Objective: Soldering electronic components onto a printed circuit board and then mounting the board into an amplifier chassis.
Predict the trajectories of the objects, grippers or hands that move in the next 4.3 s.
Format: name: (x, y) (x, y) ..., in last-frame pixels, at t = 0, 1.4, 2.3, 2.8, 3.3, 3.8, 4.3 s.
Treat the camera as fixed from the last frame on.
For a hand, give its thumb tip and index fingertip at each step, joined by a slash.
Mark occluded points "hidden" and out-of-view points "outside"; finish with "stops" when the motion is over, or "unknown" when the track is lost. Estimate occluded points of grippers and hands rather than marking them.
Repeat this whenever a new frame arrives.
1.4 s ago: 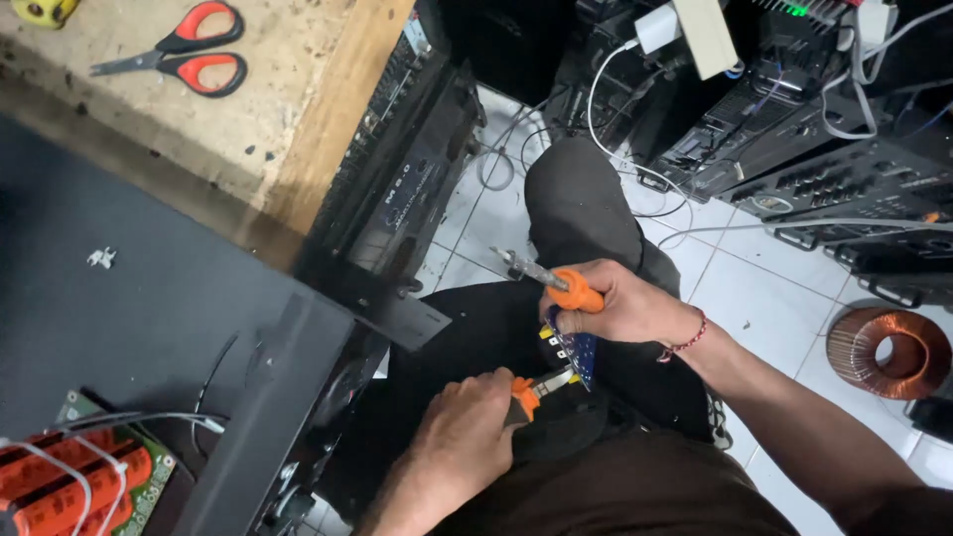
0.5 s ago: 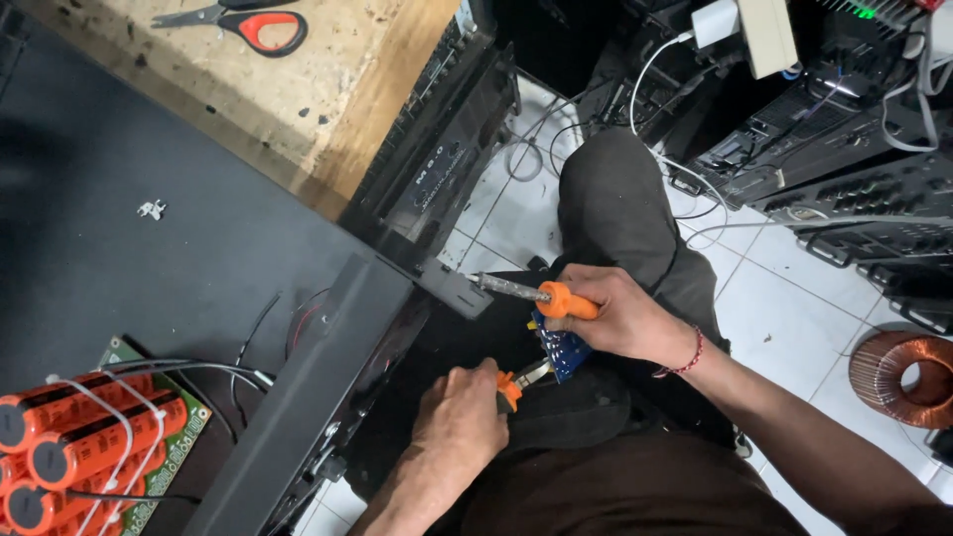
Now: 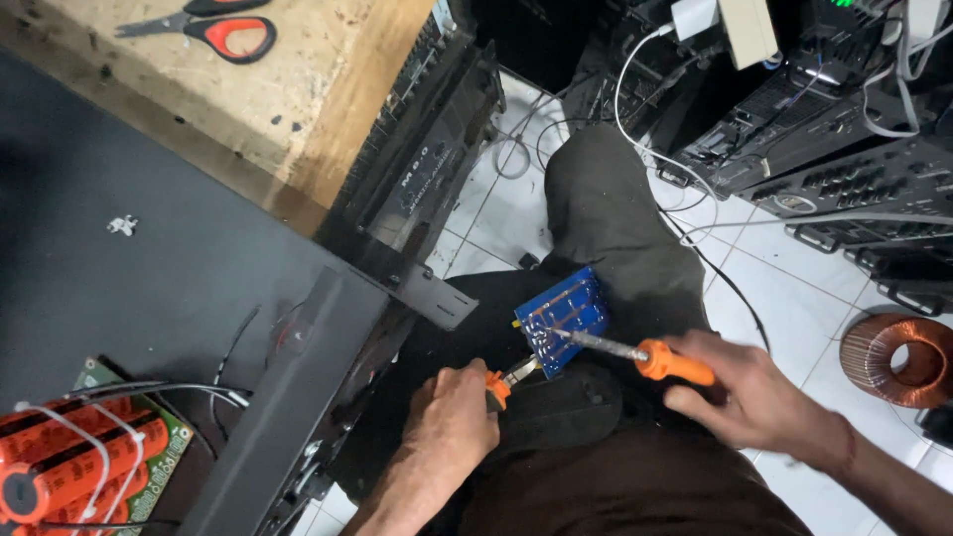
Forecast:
orange-handled soldering iron: (652, 359) (645, 368) (639, 423) (636, 423) (634, 426) (611, 300) (570, 260)
orange-handled pliers: (496, 386) (496, 386) (499, 386) (495, 391) (494, 392) (486, 403) (476, 444)
left hand: (484, 421)/(482, 387) (495, 422)/(487, 383) (495, 419)/(491, 389) (494, 425)/(484, 395) (487, 426)/(483, 398) (467, 429)/(472, 404) (466, 463)/(462, 433)
right hand: (671, 395)/(658, 352) (662, 381)/(663, 356) (659, 452)/(663, 423) (658, 451)/(663, 433) (658, 459)/(661, 432) (609, 327)/(636, 327) (572, 291)/(596, 287)

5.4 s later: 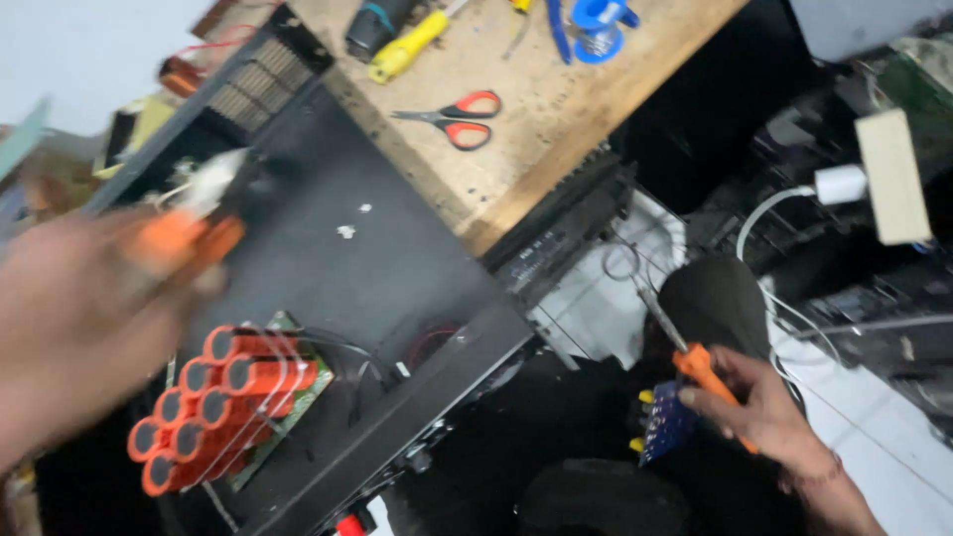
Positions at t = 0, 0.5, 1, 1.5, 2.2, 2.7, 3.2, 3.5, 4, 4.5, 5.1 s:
orange-handled soldering iron: (691, 360) (717, 340) (680, 361) (667, 363) (666, 365) (663, 370) (641, 383) (645, 383) (656, 352) (698, 388) (746, 522)
orange-handled pliers: (182, 238) outside (624, 495) (612, 490) (609, 481) (604, 481) (579, 494) (586, 492) (585, 471) (583, 469) (572, 468)
blue circuit board: (669, 420) (754, 443) (700, 453) (688, 455) (678, 450) (672, 452) (657, 462) (661, 466) (668, 436) (661, 430) (656, 422)
left hand: (213, 272)/(182, 297) outside (608, 529)/(608, 507) (589, 519)/(584, 516) (604, 515)/(587, 500) (616, 512)/(585, 495) (574, 523)/(559, 500) (583, 524)/(564, 500) (572, 500)/(568, 469) (574, 490)/(573, 472) (564, 490)/(565, 474)
right hand: (681, 394)/(690, 387) (742, 404)/(729, 383) (689, 412)/(695, 405) (678, 416)/(684, 404) (670, 418)/(674, 404) (664, 420)/(664, 407) (650, 430)/(649, 415) (654, 434)/(662, 419) (663, 404)/(659, 379) (691, 420)/(730, 431) outside/(771, 512)

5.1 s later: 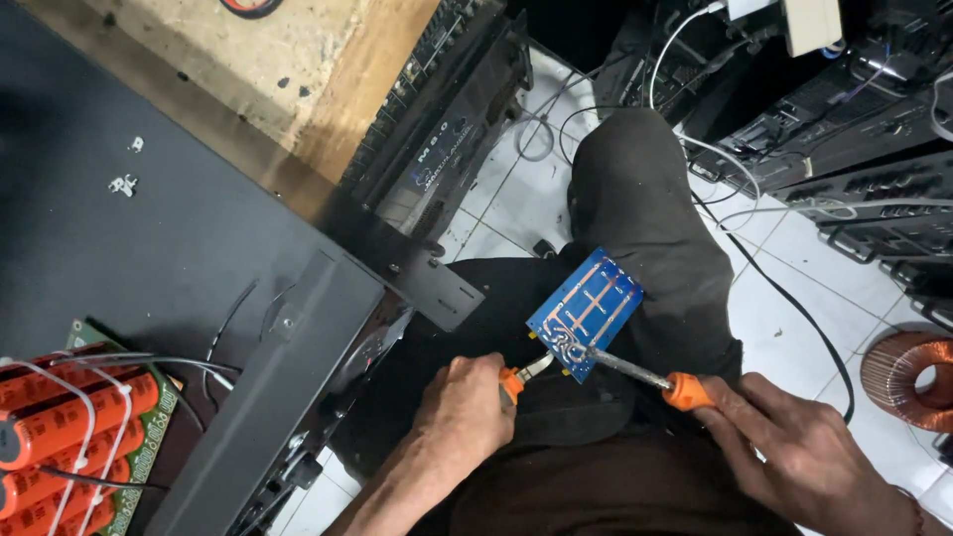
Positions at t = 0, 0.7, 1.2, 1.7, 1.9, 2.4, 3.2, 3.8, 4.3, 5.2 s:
orange-handled soldering iron: (682, 390) (670, 390) (671, 391) (668, 393) (667, 397) (665, 397) (662, 398) (659, 398) (660, 395) (654, 380)
left hand: (505, 407)/(503, 391) (505, 413)/(503, 390) (500, 413)/(501, 393) (498, 414)/(497, 391) (495, 412)/(498, 396) (498, 418)/(495, 392) (479, 414)/(490, 399) (481, 423)/(486, 400) (480, 422)/(487, 398) (474, 403)/(482, 380)
right hand: (706, 418)/(705, 376) (695, 411)/(698, 381) (694, 411)/(697, 384) (689, 410)/(693, 384) (686, 416)/(688, 385) (682, 415)/(687, 385) (681, 420)/(681, 384) (679, 420)/(680, 385) (677, 416)/(680, 384) (671, 402)/(674, 368)

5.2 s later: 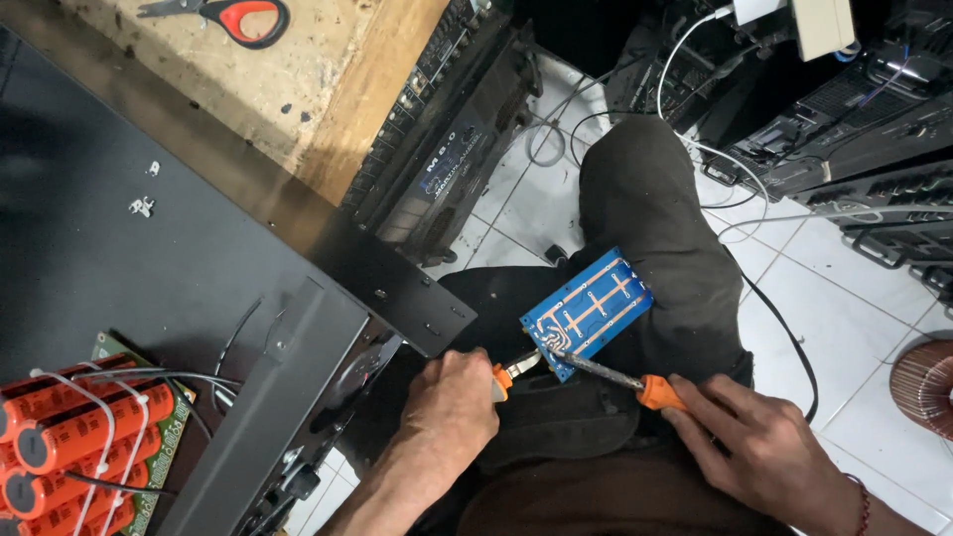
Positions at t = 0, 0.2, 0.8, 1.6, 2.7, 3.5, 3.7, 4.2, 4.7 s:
orange-handled soldering iron: (654, 392) (651, 388) (661, 354) (652, 356) (640, 368) (647, 359) (619, 269) (594, 249) (588, 252)
orange-handled pliers: (499, 378) (499, 374) (500, 371) (499, 369) (495, 371) (495, 376) (502, 381) (529, 385) (522, 380)
blue circuit board: (587, 313) (588, 311) (589, 309) (587, 307) (586, 310) (586, 310) (593, 326) (603, 329) (591, 329)
left hand: (476, 410)/(484, 388) (468, 402)/(484, 383) (468, 407)/(481, 377) (466, 399)/(492, 374) (453, 381)/(468, 377) (459, 400)/(474, 384) (461, 402)/(479, 368) (534, 413)/(517, 399) (515, 404)/(514, 389)
right hand: (672, 413)/(674, 380) (670, 408)/(670, 376) (676, 384)/(669, 346) (663, 374)/(667, 337) (654, 388)/(657, 352) (660, 382)/(661, 351) (612, 307)/(617, 274) (590, 289)/(627, 284) (583, 291)/(619, 285)

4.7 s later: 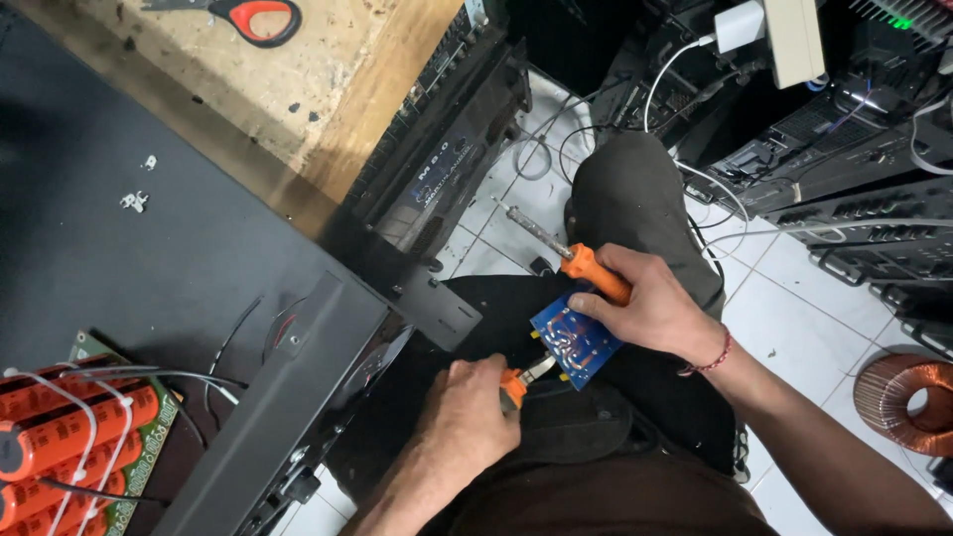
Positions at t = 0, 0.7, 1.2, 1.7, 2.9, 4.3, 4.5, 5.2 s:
orange-handled soldering iron: (578, 261) (599, 302) (628, 322) (558, 274) (565, 286) (654, 375) (648, 378) (639, 376)
orange-handled pliers: (512, 386) (499, 389) (505, 386) (509, 395) (509, 388) (488, 368) stops
left hand: (505, 410)/(504, 395) (481, 417)/(488, 395) (487, 416)/(491, 387) (500, 421)/(501, 400) (494, 408)/(496, 389) (468, 389)/(477, 370) (468, 396)/(472, 376) (477, 393)/(479, 384)
right hand: (573, 298)/(607, 293) (600, 328)/(604, 307) (631, 349)/(633, 336) (551, 324)/(593, 305) (560, 324)/(555, 293) (669, 401)/(665, 345) (663, 403)/(662, 345) (653, 397)/(652, 344)

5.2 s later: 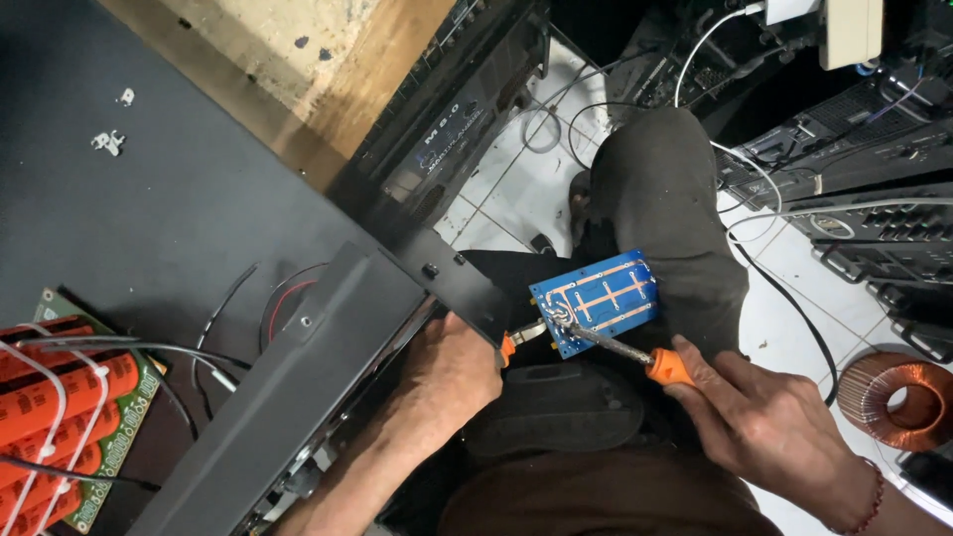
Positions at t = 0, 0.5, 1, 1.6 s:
orange-handled soldering iron: (664, 366) (659, 367) (582, 245) (585, 191)
orange-handled pliers: (505, 345) (502, 351) (496, 355) outside
blue circuit board: (594, 304) (593, 301) (574, 310) (565, 253)
left hand: (490, 374)/(491, 364) (478, 383)/(479, 370) (476, 376)/(483, 364) outside
right hand: (676, 388)/(681, 334) (671, 388)/(677, 338) (581, 277)/(613, 273) (583, 231)/(613, 227)

